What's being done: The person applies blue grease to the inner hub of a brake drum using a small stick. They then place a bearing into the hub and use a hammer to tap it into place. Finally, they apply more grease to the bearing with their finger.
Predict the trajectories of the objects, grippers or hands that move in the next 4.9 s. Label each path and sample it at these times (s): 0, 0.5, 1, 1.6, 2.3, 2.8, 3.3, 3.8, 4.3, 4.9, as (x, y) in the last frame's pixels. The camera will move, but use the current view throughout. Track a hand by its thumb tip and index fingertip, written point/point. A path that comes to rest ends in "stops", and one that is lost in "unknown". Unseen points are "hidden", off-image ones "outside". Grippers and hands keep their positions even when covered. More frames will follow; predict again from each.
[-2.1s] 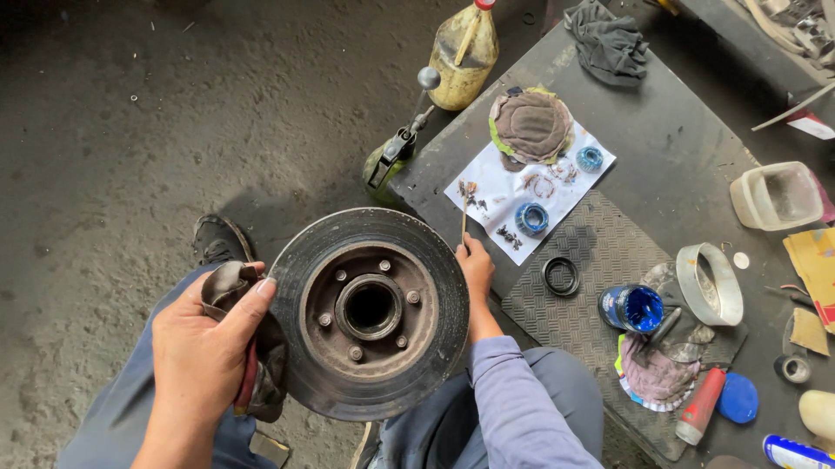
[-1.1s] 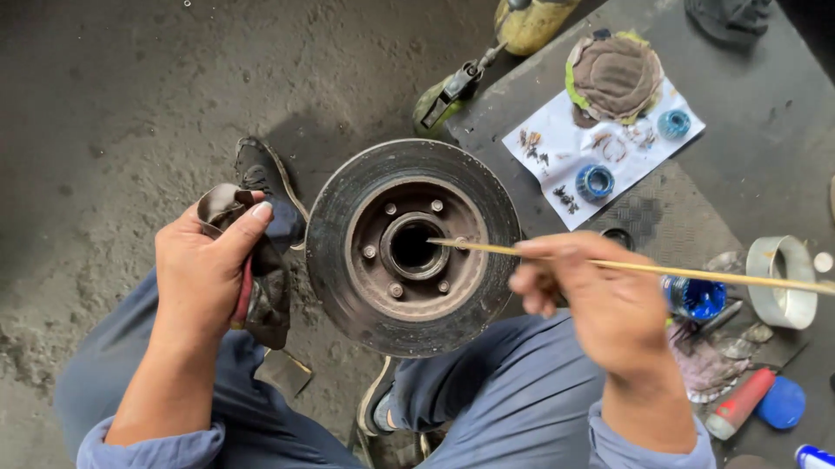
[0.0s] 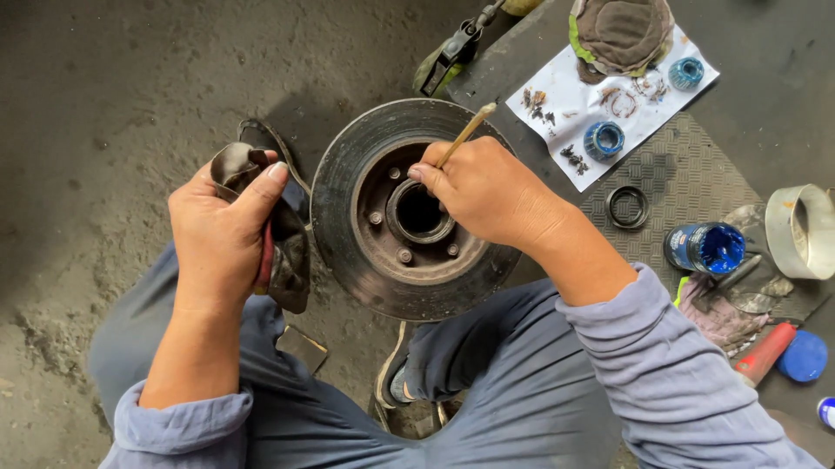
thin wooden stick: (451, 150) (415, 169) (412, 140) (361, 151) (359, 162) (354, 165) (477, 182) (585, 197) (552, 185) (541, 178)
dirty brown and red rag: (270, 224) (272, 224) (279, 223) (279, 224) (272, 225) (275, 224) (281, 219) (302, 219) (309, 210) (306, 217)
left hand: (288, 166)/(273, 156) (290, 167)/(277, 157) (288, 169)/(279, 163) (287, 170)/(279, 162) (280, 169)/(271, 161) (282, 168)/(274, 161) (300, 163)/(283, 150) (318, 166)/(310, 150) (326, 156)/(321, 146) (322, 164)/(316, 149)
right hand: (417, 164)/(421, 181) (388, 193)/(395, 202) (395, 172)/(419, 188) (371, 180)/(396, 186) (364, 198)/(389, 208) (363, 197)/(385, 199) (415, 235)/(425, 241) (579, 190)/(567, 171) (539, 171)/(544, 156) (536, 193)/(541, 177)

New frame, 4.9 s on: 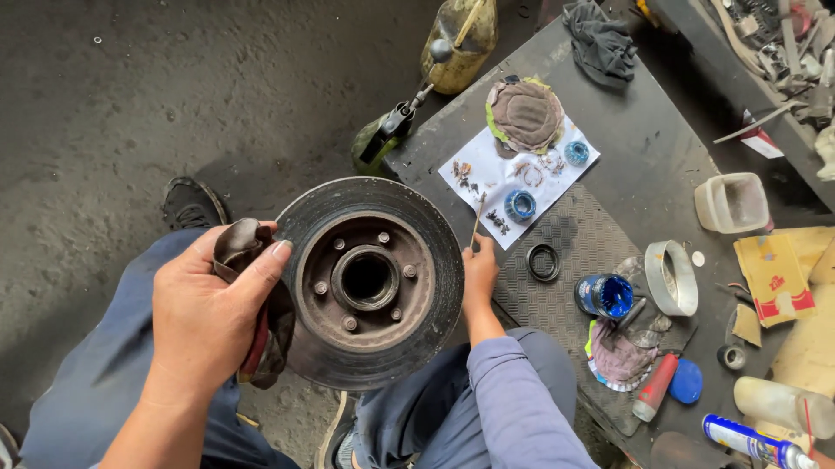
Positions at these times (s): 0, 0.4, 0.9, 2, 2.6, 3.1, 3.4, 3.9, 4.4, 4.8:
thin wooden stick: (474, 237) (474, 233) (471, 236) (471, 243) (458, 224) stops
dirty brown and red rag: (264, 300) (264, 301) (316, 275) (320, 281) (289, 284) (234, 296) (245, 297) (297, 294) (261, 289) (251, 277)
left hand: (281, 248)/(274, 233) (283, 250)/(276, 235) (345, 237)/(333, 231) (346, 239)/(337, 227) (309, 238)/(294, 216) (253, 242)/(239, 226) (258, 239)/(254, 223) (320, 251)/(302, 235) (290, 270)/(282, 253) (267, 276)/(264, 250)
right hand: (470, 251)/(474, 236) (468, 245)/(474, 233) (470, 248)/(478, 231) (463, 261)/(463, 260) (461, 209)/(469, 211) (640, 350)/(658, 312) (622, 341)/(625, 319) (600, 321)/(609, 313) (586, 315)/(589, 281) (418, 312)/(385, 276)

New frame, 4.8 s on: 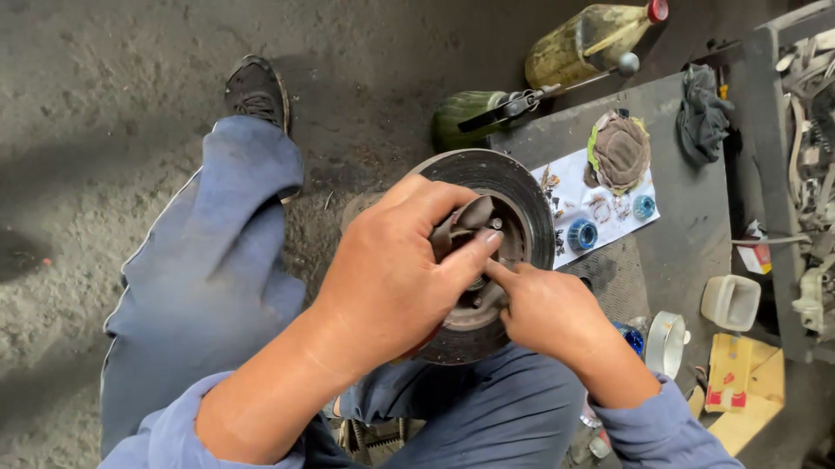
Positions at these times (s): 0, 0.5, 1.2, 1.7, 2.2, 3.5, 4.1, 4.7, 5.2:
dirty brown and red rag: (459, 232) (453, 230) (451, 237) (460, 235) (402, 237) (457, 202) (470, 208) stops
left hand: (487, 240)/(483, 209) (485, 235)/(478, 209) (482, 233)/(474, 206) (498, 226)/(481, 202) (447, 196)/(435, 179) (482, 215)/(465, 198) (491, 220)/(478, 205) (494, 219)/(484, 204) (499, 218)/(485, 206)
right hand: (509, 307)/(483, 259) (505, 317)/(484, 265) (451, 332)/(438, 271) (509, 357)/(490, 310) (611, 376)/(626, 347) (519, 261)/(466, 248) (525, 265)/(499, 249) (507, 289)/(469, 258) (511, 305)/(482, 265)

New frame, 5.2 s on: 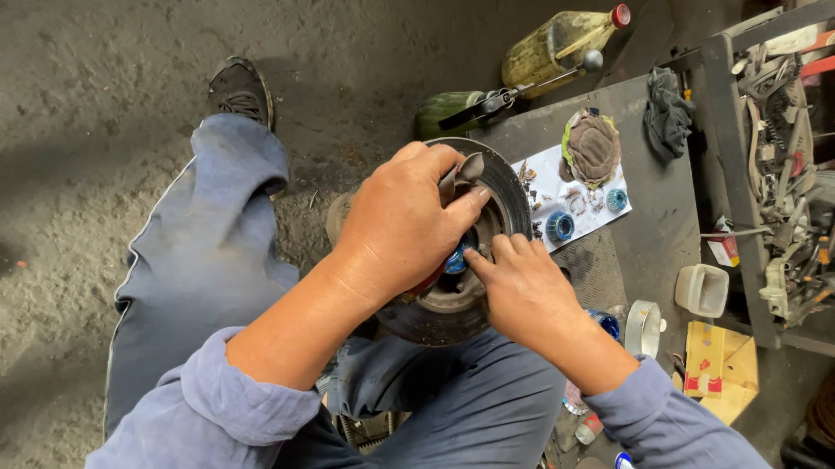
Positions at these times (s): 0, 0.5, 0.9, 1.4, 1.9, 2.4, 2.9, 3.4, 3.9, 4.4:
dirty brown and red rag: (457, 182) (428, 216) (374, 202) (383, 206) (410, 217) (395, 217) (403, 220) (417, 220) (419, 222) (409, 230)
left hand: (481, 193)/(467, 184) (473, 195)/(449, 164) (413, 163)/(399, 142) (424, 165)/(411, 150) (446, 177)/(432, 173) (429, 177)/(419, 162) (437, 186)/(427, 169) (442, 188)/(434, 171) stops
right hand: (496, 288)/(467, 251) (650, 313)/(642, 279) (598, 370)/(615, 343) (586, 349)/(595, 344) (603, 335)/(609, 311) (482, 249)/(482, 252) (465, 287)/(450, 237) (465, 304)/(437, 249) (471, 295)/(449, 240) (455, 292)/(456, 250)

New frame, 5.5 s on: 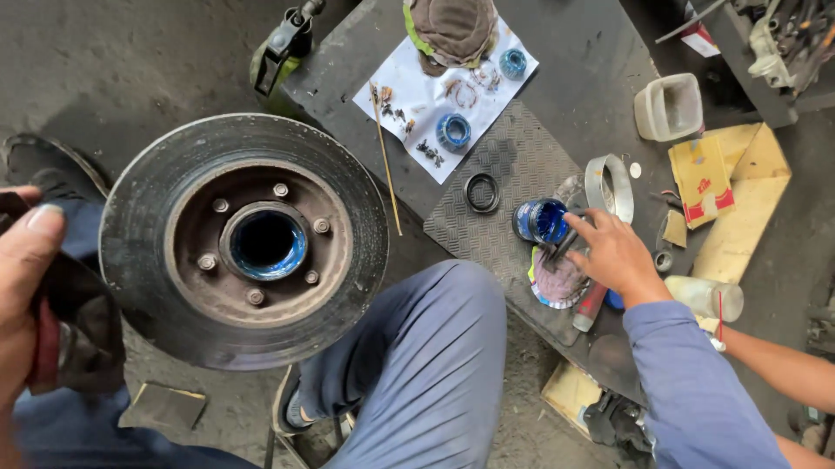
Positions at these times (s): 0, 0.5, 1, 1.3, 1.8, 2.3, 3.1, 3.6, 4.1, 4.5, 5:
dirty brown and red rag: (65, 306) (76, 299) (58, 297) (56, 299) (39, 312) (39, 318) outside (35, 320) (84, 301) (69, 289) outside
left hand: (46, 216)/(41, 196) (58, 214)/(53, 190) (63, 219)/(41, 204) (58, 225)/(33, 208) (46, 240)/(19, 220) (46, 247)/(37, 230) (6, 259)/outside (43, 246)/(39, 243) (92, 227)/(80, 213) (77, 211)/(54, 196) outside
right hand: (571, 256)/(567, 215) (562, 242)/(566, 221) (552, 235)/(557, 207) (286, 288)/(283, 240) (247, 310)/(267, 240) (237, 309)/(262, 223) (343, 267)/(289, 224) (343, 295)/(296, 248) (491, 182)/(501, 158) (455, 183)/(463, 166) (475, 161)/(484, 141)

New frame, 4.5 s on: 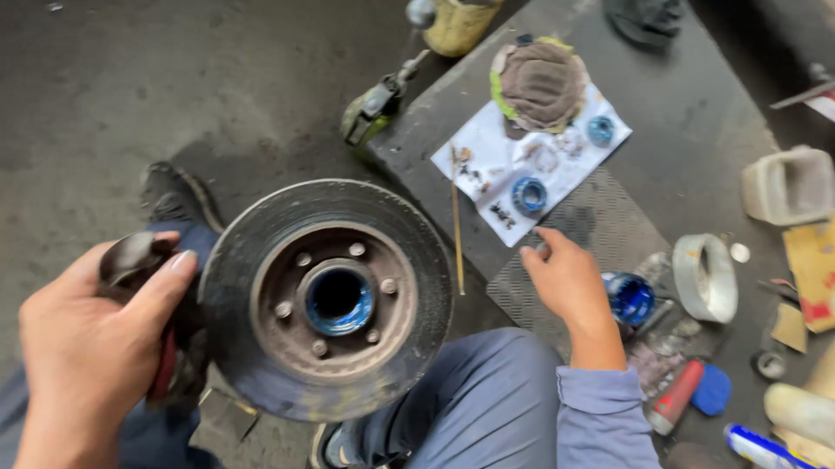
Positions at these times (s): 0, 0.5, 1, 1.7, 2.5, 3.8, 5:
dirty brown and red rag: (167, 326) (86, 313) (98, 331) (93, 332) (106, 328) (95, 359) (141, 350)
larger blue-greased roller bearing: (528, 195) (528, 195) (524, 193) (536, 194) (565, 188) (337, 300) (341, 301)
left hand: (186, 257)/(172, 242) (104, 240)/(81, 219) (121, 254)/(107, 240) (118, 256)/(104, 243) (125, 262)/(108, 245) (111, 302)/(109, 306) (163, 289)/(154, 280)
right hand: (526, 249)/(537, 230) (550, 225)/(562, 205) (526, 214)/(537, 208) (534, 217)/(543, 200) (560, 206)/(571, 185) (362, 298)/(360, 276) (340, 316)/(339, 276)

